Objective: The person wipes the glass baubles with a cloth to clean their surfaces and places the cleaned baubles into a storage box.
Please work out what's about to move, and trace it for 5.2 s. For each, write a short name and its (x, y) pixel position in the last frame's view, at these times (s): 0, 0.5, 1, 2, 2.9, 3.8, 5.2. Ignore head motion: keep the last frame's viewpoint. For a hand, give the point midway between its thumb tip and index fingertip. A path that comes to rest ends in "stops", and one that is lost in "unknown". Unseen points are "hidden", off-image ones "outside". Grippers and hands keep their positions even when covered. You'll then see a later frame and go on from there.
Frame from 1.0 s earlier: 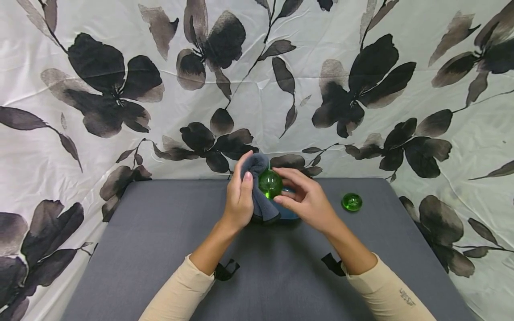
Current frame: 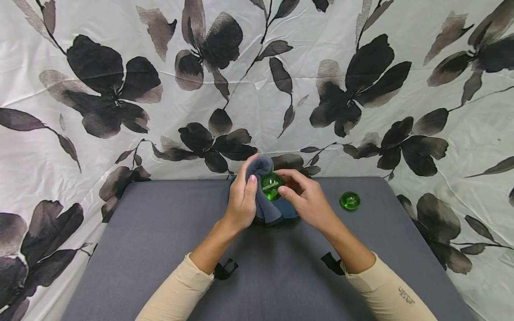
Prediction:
grey-blue cloth: (260, 189) (255, 187) (254, 191) (257, 189) (260, 185) (258, 186) (252, 198)
left hand: (261, 163) (255, 161) (256, 165) (257, 163) (258, 159) (257, 161) (253, 170)
right hand: (280, 181) (279, 185) (278, 188) (279, 188) (278, 183) (279, 183) (276, 196)

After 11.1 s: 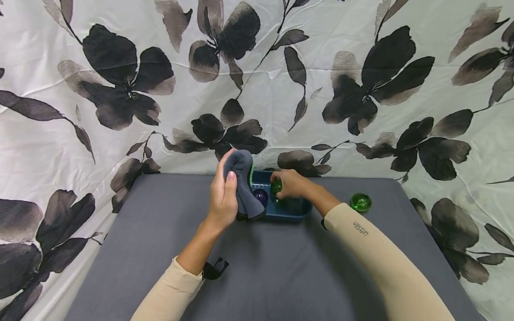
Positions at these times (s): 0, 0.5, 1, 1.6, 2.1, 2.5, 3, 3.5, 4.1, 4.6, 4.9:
grey-blue cloth: (243, 184) (242, 183) (242, 184) (245, 180) (252, 177) (253, 179) (254, 184) (255, 185) (256, 186) (259, 186) (262, 186)
green glass bauble: (277, 187) (278, 188) (277, 191) (282, 190) (295, 193) stops
green glass bauble: (361, 203) (361, 203) (361, 203) (361, 203) (361, 203) (361, 203) (361, 203) (371, 189) (369, 188) (371, 191) (374, 191)
left hand: (237, 160) (237, 159) (236, 160) (239, 157) (246, 155) (246, 157) (248, 161) (248, 162) (251, 162) (255, 163) (258, 163)
right hand: (279, 189) (280, 191) (279, 193) (282, 185) (292, 170) (311, 172) (346, 176) (360, 182) (362, 185) stops

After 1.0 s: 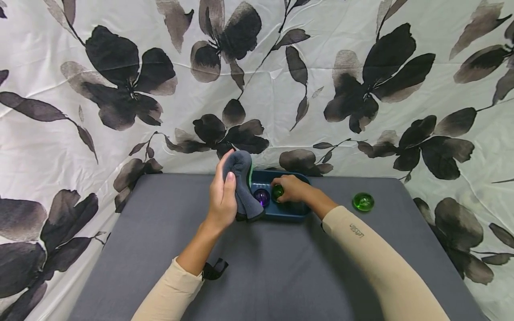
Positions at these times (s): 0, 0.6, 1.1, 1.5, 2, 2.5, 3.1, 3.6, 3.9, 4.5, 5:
grey-blue cloth: (243, 185) (246, 181) (253, 178) (253, 180) (255, 185) (255, 186) (257, 187) (260, 187) (263, 187) (273, 185) (285, 179)
green glass bauble: (278, 193) (283, 192) (296, 195) stops
green glass bauble: (363, 202) (363, 202) (363, 202) (363, 202) (363, 202) (373, 192) (371, 190) (373, 194) (375, 194) (377, 198) (402, 191)
left hand: (237, 161) (240, 158) (247, 156) (247, 158) (249, 162) (249, 163) (252, 163) (256, 164) (259, 164) (272, 160) (284, 154)
right hand: (280, 194) (283, 186) (294, 171) (313, 173) (349, 177) (363, 184) (365, 186) (367, 186) (368, 184) (353, 180) (339, 173)

